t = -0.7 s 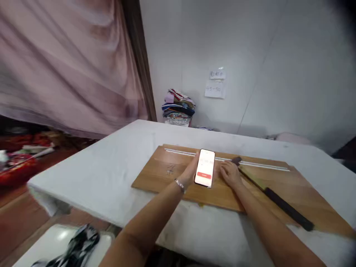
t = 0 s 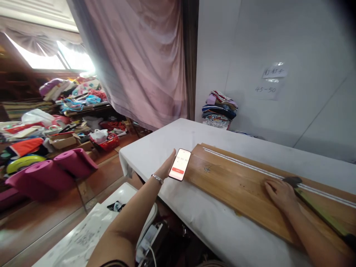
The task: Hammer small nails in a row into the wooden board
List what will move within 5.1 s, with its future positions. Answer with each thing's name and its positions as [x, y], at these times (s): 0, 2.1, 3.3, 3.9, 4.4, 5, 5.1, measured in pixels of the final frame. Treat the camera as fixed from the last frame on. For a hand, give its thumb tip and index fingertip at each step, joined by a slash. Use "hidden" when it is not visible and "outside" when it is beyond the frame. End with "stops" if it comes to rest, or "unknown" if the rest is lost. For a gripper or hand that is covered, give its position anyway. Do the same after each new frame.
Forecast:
claw hammer with yellow and black handle: [328, 220] [335, 227] [336, 224] stops
left hand: [176, 149]/[187, 157] [180, 153]/[179, 158] [212, 164]/[211, 166] [214, 163]/[212, 166] [222, 170]/[221, 174] [230, 174]/[230, 175] [228, 171]/[226, 173]
right hand: [266, 184]/[264, 183] [326, 227]/[331, 222] [325, 218]/[329, 219] stops

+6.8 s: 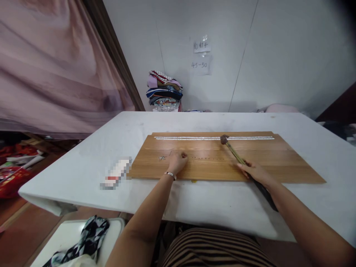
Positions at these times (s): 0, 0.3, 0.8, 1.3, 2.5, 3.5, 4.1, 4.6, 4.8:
claw hammer with yellow and black handle: [245, 166] [246, 170] [235, 175] [223, 173] [215, 174] stops
left hand: [185, 158]/[187, 157] [187, 157]/[188, 158] [190, 156]/[191, 157] [191, 157]/[193, 158] [193, 157]/[194, 158] [193, 157]/[194, 158] [193, 157]/[194, 158] [190, 159]/[191, 159] [190, 161]/[191, 160]
right hand: [237, 163]/[238, 167] [239, 170]/[238, 168] [229, 174]/[232, 176] [214, 170]/[216, 173] [203, 171]/[201, 166] stops

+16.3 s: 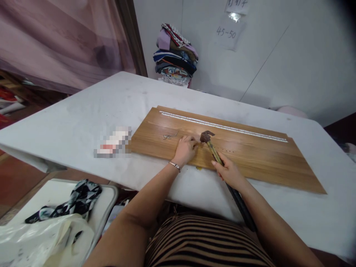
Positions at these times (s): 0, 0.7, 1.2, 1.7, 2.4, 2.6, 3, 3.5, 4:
left hand: [196, 146]/[199, 146] [197, 146]/[198, 146] [197, 145]/[198, 145] [195, 145]/[195, 148] [196, 145]/[193, 150] [193, 143]/[192, 146] [176, 132]/[176, 134] [174, 131]/[175, 132] [176, 130]/[177, 131]

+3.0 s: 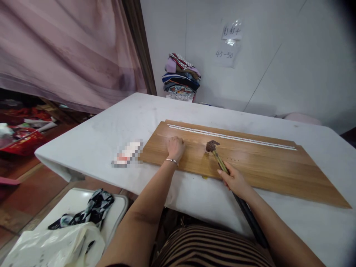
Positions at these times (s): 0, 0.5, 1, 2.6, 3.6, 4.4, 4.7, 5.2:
claw hammer with yellow and black handle: [229, 176] [230, 175] [231, 173] [239, 170] stops
left hand: [182, 143]/[183, 144] [180, 142]/[182, 142] [183, 140]/[184, 141] [189, 147]/[191, 148] [202, 151]/[204, 151] [205, 151]/[205, 140] stops
right hand: [218, 170]/[216, 163] [220, 170]/[218, 162] [222, 169]/[220, 165] [232, 161]/[230, 160] [232, 160]/[233, 161] stops

